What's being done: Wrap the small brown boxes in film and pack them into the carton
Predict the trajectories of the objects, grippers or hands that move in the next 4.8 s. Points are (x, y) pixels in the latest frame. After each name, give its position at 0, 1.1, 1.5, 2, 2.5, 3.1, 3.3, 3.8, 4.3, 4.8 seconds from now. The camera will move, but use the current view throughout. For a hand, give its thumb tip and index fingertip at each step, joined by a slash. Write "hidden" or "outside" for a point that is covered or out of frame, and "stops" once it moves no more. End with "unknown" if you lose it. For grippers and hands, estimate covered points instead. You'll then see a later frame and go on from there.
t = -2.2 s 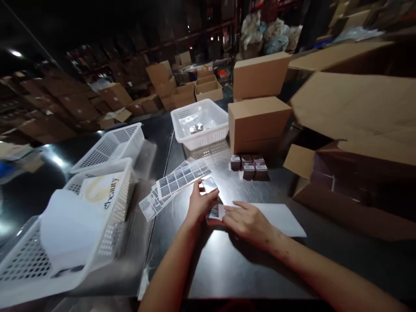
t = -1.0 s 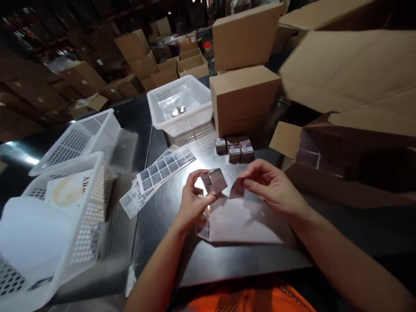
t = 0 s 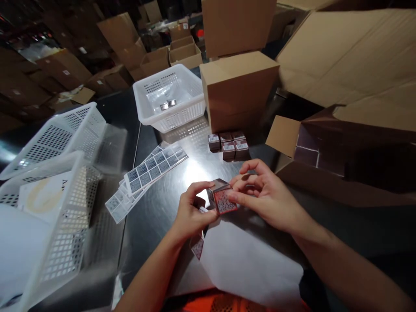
small brown box: (220, 198) (249, 195) (399, 172) hidden hidden hidden hidden hidden hidden hidden
small brown box: (214, 142) (214, 142) (214, 142) (214, 142) (214, 142) (208, 149) (207, 151) (202, 191) (208, 202) (207, 202)
white-backed label sheet: (246, 262) hidden hidden outside (237, 245) (201, 258) (187, 294) (197, 298) (204, 279) (204, 277)
glossy square label: hidden hidden hidden (200, 242) (195, 203) (188, 126) (185, 128) (207, 194) (199, 206) (197, 206)
left hand: (218, 208)/(213, 187) (217, 205)/(206, 173) (204, 196)/(201, 177) (197, 183)/(198, 172) (191, 193)/(187, 175) (176, 192)/(180, 188) (183, 187)/(180, 178) (199, 207)/(194, 181) (202, 210)/(201, 189) (200, 211)/(201, 189)
right hand: (227, 193)/(242, 175) (247, 203)/(245, 168) (385, 178)/(382, 150) (222, 232)/(220, 200) (199, 204)/(194, 196) (210, 141)/(190, 131) (204, 158)/(183, 143) (214, 189)/(218, 181) (199, 203)/(212, 176) (198, 202)/(211, 175)

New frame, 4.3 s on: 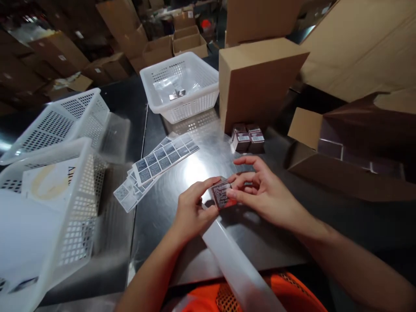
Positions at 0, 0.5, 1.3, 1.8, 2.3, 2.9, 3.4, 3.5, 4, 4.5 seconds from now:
small brown box: (221, 194) (220, 194) (183, 167) (186, 169) (185, 168) (184, 167) (182, 168) (185, 168) (215, 191) (217, 192)
white-backed label sheet: (237, 267) (236, 265) (241, 202) (237, 195) (238, 190) (233, 194) (229, 191) (234, 197) (254, 243) (245, 231)
glossy square label: hidden hidden hidden hidden hidden (190, 213) (185, 222) (192, 217) (241, 183) (225, 192)
left hand: (220, 201)/(219, 180) (217, 202)/(219, 180) (192, 170)/(177, 162) (195, 173)/(183, 164) (193, 172)/(180, 164) (192, 171)/(179, 163) (191, 171)/(177, 162) (193, 173)/(179, 162) (219, 200)/(214, 179) (222, 198)/(215, 180)
right hand: (226, 192)/(234, 166) (223, 192)/(233, 165) (195, 203)/(193, 202) (193, 207)/(193, 208) (197, 209)/(192, 206) (194, 206)/(190, 201) (193, 224)/(192, 226) (200, 231)/(197, 237) (247, 173)/(251, 161) (226, 184)/(239, 169)

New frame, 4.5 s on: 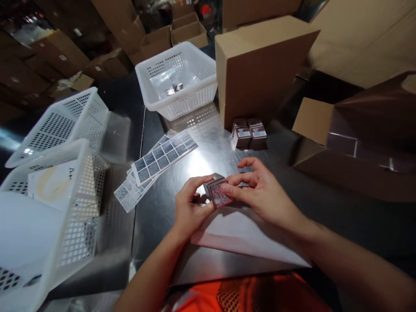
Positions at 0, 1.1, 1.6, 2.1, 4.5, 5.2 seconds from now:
small brown box: (217, 191) (214, 198) outside hidden hidden hidden
white-backed label sheet: (244, 234) (259, 265) (259, 265) (238, 226) (179, 219) (195, 204)
glossy square label: hidden hidden hidden hidden (222, 201) (230, 192)
left hand: (220, 199)/(212, 180) (212, 203)/(204, 176) (214, 199)/(191, 164) (183, 178)/(184, 163) (164, 218)/(157, 207) (203, 166)/(205, 164)
right hand: (221, 187)/(238, 168) (227, 209)/(215, 169) outside (316, 169)/(321, 144) (219, 204)/(218, 177) (227, 189)/(229, 189)

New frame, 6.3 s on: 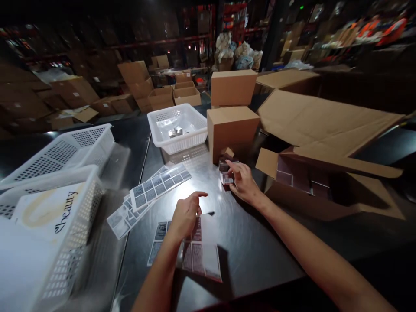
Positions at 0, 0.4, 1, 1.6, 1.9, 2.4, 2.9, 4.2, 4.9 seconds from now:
small brown box: (227, 179) (214, 193) (221, 206) (222, 206) (222, 206) (223, 205) (200, 189) (201, 189) (221, 210)
white-backed label sheet: (188, 247) (202, 246) (202, 246) (202, 246) (202, 246) (202, 246) (198, 236) (214, 258) (214, 258)
glossy square label: (229, 153) (228, 169) (228, 205) (227, 205) (228, 205) (228, 204) hidden hidden hidden
glossy square label: hidden hidden hidden hidden hidden hidden (224, 224) (233, 212) (230, 208)
left hand: (201, 194)/(208, 197) (215, 207)/(207, 190) (218, 213)/(212, 196) (220, 213)/(214, 196) (219, 213)/(213, 196) (220, 214)/(214, 196) (203, 198)/(190, 185) (206, 201)/(195, 184) (224, 220)/(215, 198)
right hand: (231, 180)/(222, 162) (225, 209)/(224, 197) (230, 200)/(232, 179) (229, 199)/(234, 180) (230, 199)/(234, 181) (228, 201)/(235, 181) (222, 226)/(219, 205) (251, 205)/(249, 206) (233, 197)/(239, 184)

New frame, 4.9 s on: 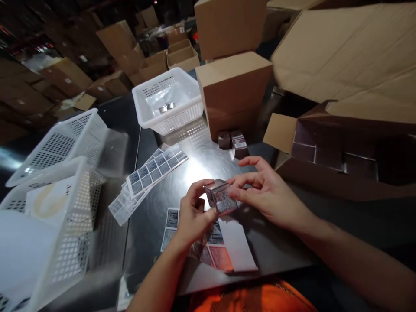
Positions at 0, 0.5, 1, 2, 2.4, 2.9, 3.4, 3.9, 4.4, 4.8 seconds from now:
small brown box: (220, 196) (220, 196) (220, 196) (244, 225) outside (370, 133) hidden hidden hidden hidden
small brown box: (240, 148) (240, 148) (240, 148) (240, 148) (240, 148) (240, 148) (240, 148) (240, 148) (240, 145) (224, 160)
white-backed label sheet: (211, 243) (211, 243) (211, 243) (211, 243) (211, 243) (211, 243) (211, 243) (195, 227) (195, 222) (206, 233)
glossy square label: hidden hidden hidden hidden hidden hidden hidden (214, 211) (246, 118) (243, 133)
left hand: (222, 209)/(212, 184) (219, 206)/(213, 184) (221, 206)/(212, 184) (248, 231)/(236, 201) (241, 221)/(232, 201) (234, 213)/(227, 199) (206, 190)/(204, 180) (193, 183)/(195, 177) (197, 182)/(199, 182) (205, 189)/(202, 176)
right hand: (226, 188)/(239, 166) (225, 188)/(240, 168) (227, 188)/(241, 169) (255, 265)/(231, 200) outside (378, 135)/(367, 128) (365, 141)/(381, 120) (215, 207)/(211, 199) (226, 152)/(243, 126) (219, 173)/(244, 141)

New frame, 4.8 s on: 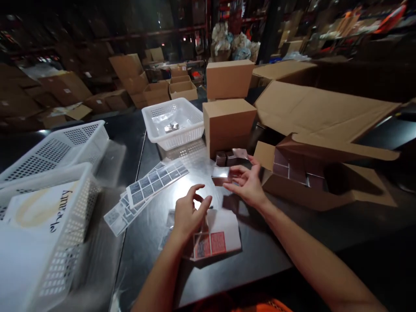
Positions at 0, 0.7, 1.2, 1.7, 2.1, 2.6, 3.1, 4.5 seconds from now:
small brown box: (221, 175) (218, 202) (221, 207) (222, 207) (222, 207) (189, 183) (181, 181) (217, 206)
white-backed label sheet: (203, 234) (203, 234) (203, 234) (203, 234) (203, 234) (199, 225) (195, 226) (223, 248)
glossy square label: (240, 153) (240, 190) (228, 203) (228, 202) (227, 202) hidden hidden hidden
glossy square label: (218, 242) (218, 242) (218, 242) (218, 242) (218, 242) (212, 220) (211, 217) (227, 200)
left hand: (209, 196)/(205, 186) (219, 209)/(214, 189) (216, 212)/(216, 192) (218, 212)/(216, 193) (220, 212)/(218, 193) (200, 192)/(183, 178) (192, 189)/(174, 178) (214, 213)/(213, 192)
right hand: (221, 182)/(240, 159) (242, 187)/(241, 181) (230, 198)/(235, 182) (229, 198)/(238, 182) (226, 198)/(237, 180) (215, 241)/(209, 210) (208, 222)/(206, 207) (229, 197)/(234, 178)

